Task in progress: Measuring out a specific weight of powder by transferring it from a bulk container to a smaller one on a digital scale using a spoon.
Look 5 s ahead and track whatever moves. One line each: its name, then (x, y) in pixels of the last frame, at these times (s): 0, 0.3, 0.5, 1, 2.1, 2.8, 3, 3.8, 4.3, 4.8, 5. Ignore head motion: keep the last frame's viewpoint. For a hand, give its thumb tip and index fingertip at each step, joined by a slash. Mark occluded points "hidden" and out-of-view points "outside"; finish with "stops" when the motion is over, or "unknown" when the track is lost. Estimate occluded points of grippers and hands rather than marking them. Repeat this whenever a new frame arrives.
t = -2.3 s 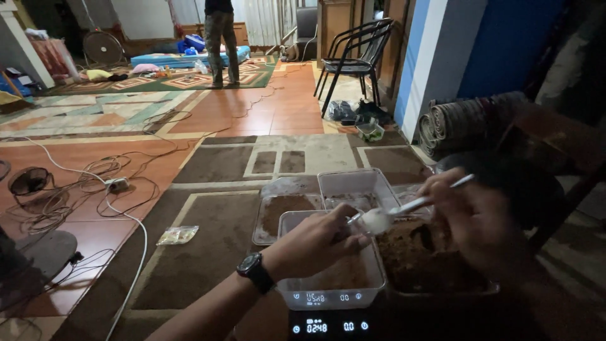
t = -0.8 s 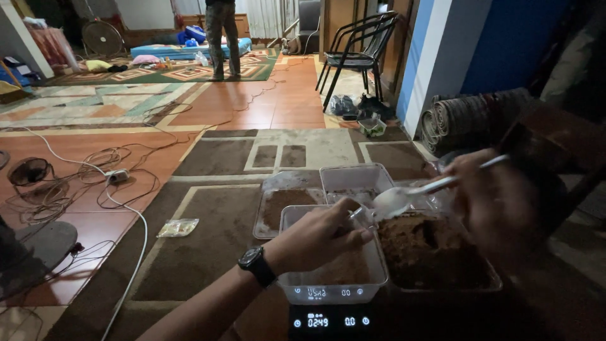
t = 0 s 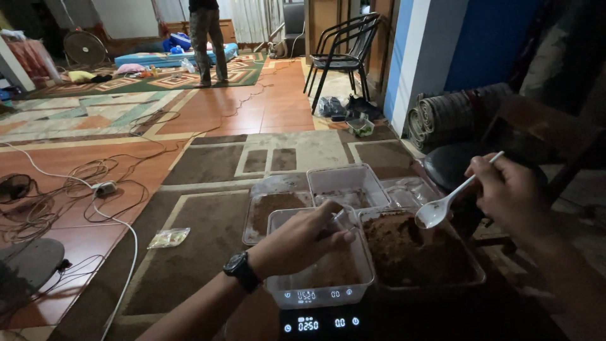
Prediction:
white plastic spoon: (450, 198) (426, 190) (393, 203) (436, 207) (389, 201) (434, 212) (449, 202) (431, 185) (439, 207) (412, 183) (386, 200)
right hand: (476, 160)/(467, 179) (466, 151)/(455, 169) (430, 173)/(421, 188) (447, 176)/(444, 188) (423, 176)/(411, 189) (444, 177)/(441, 198) (469, 164)/(463, 183) (470, 150)/(455, 172) (456, 171)/(451, 191) (450, 151)/(438, 166) (423, 172)/(408, 185)

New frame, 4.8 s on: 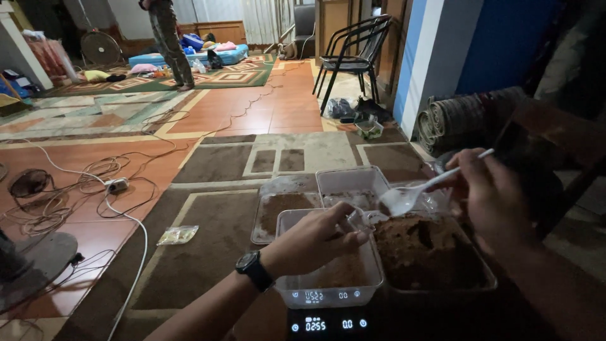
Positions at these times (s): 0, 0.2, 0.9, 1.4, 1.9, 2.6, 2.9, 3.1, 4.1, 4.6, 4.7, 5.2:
white plastic spoon: (422, 188) (397, 204) (449, 215) (431, 186) (438, 186) (460, 198) (420, 191) (402, 199) (451, 190) (442, 188) (451, 194) (457, 208)
right hand: (463, 155)/(450, 171) (435, 176)/(419, 189) (468, 179)/(461, 198) (469, 150)/(456, 168) (470, 151)/(458, 172) (490, 159)/(481, 179) (459, 154)/(443, 172) (443, 169)/(426, 182) (485, 154)/(475, 173) (492, 146)/(467, 171) (484, 157)/(469, 179) (482, 171)/(474, 189)

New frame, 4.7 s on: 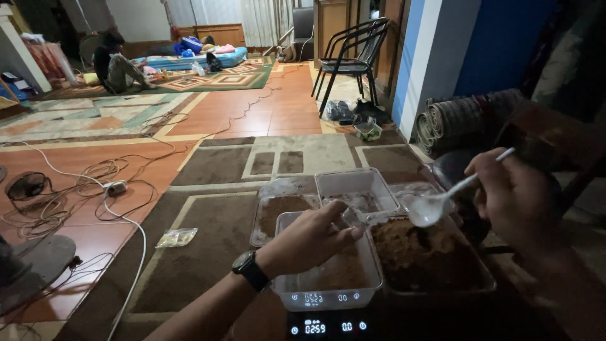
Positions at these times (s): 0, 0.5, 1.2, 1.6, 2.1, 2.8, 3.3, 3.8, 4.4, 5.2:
white plastic spoon: (450, 194) (456, 208) (403, 199) (443, 215) (460, 197) (398, 193) (449, 202) (455, 208) (394, 201) (452, 211)
right hand: (482, 157)/(467, 179) (480, 171)/(473, 189) (445, 172)/(432, 184) (454, 183)/(454, 202) (487, 160)/(479, 180) (430, 159)/(421, 176) (468, 168)/(461, 183) (476, 168)/(470, 188) (434, 167)/(420, 183) (472, 172)/(466, 191)

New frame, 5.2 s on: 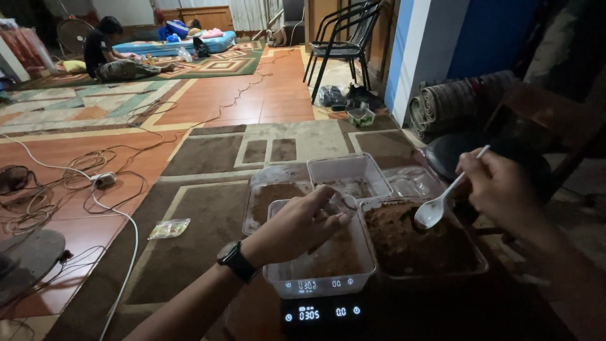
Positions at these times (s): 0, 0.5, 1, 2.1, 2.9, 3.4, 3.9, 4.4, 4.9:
white plastic spoon: (444, 195) (410, 171) (438, 185) (385, 188) (450, 194) (418, 170) (438, 181) (440, 197) (420, 174)
right hand: (465, 156)/(459, 175) (450, 134)/(439, 152) (464, 147)/(456, 161) (425, 156)/(411, 169) (470, 155)/(464, 173) (462, 133)/(446, 153) (464, 144)/(455, 163) (459, 157)/(454, 177) (462, 133)/(449, 153)

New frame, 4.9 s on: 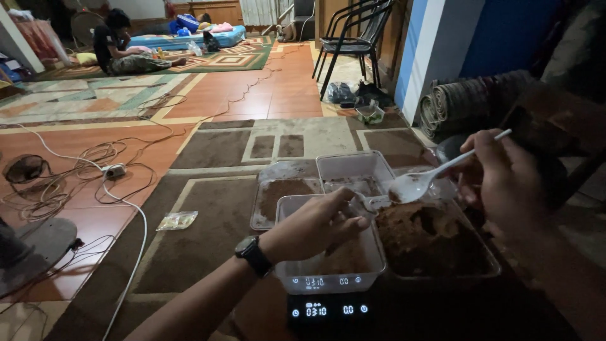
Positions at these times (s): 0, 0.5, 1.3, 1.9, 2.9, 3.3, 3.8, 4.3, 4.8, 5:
white plastic spoon: (434, 173) (447, 170) (466, 185) (400, 190) (463, 187) (414, 182) (451, 186) (453, 194) (429, 178) (407, 184)
right hand: (480, 133)/(466, 152) (489, 132)/(476, 153) (498, 145)/(488, 164) (440, 160)/(428, 169) (492, 145)/(484, 164) (454, 146)/(439, 165) (477, 147)/(468, 166) (476, 151)/(470, 171) (467, 137)/(457, 155) (441, 145)/(431, 161)

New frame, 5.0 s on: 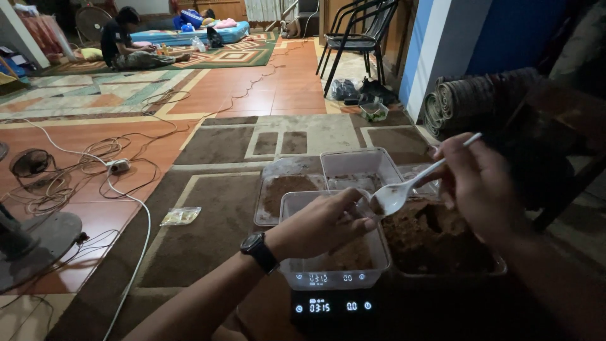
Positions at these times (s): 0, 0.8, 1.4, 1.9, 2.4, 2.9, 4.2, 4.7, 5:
white plastic spoon: (414, 182) (446, 170) (468, 188) (423, 178) (457, 189) (469, 188) (453, 200) (461, 173) (428, 164)
small clear plastic bag: (364, 210) (359, 206) (358, 209) (363, 208) (358, 207) (359, 209) (337, 197) (350, 205) (357, 204)
left hand: (369, 227)/(367, 214) (363, 225)/(353, 217) (363, 226)/(355, 218) (369, 226)/(362, 217) (365, 222)/(354, 216) (364, 224)/(354, 219) (343, 177)/(346, 178) (363, 204)/(358, 200) (370, 210)/(365, 204)
right hand: (449, 143)/(438, 159) (486, 133)/(475, 152) (495, 149)/(486, 168) (469, 147)/(452, 161) (475, 153)/(470, 172) (499, 144)/(488, 167) (468, 165)/(464, 184) (502, 137)/(491, 155) (479, 128)/(458, 148)

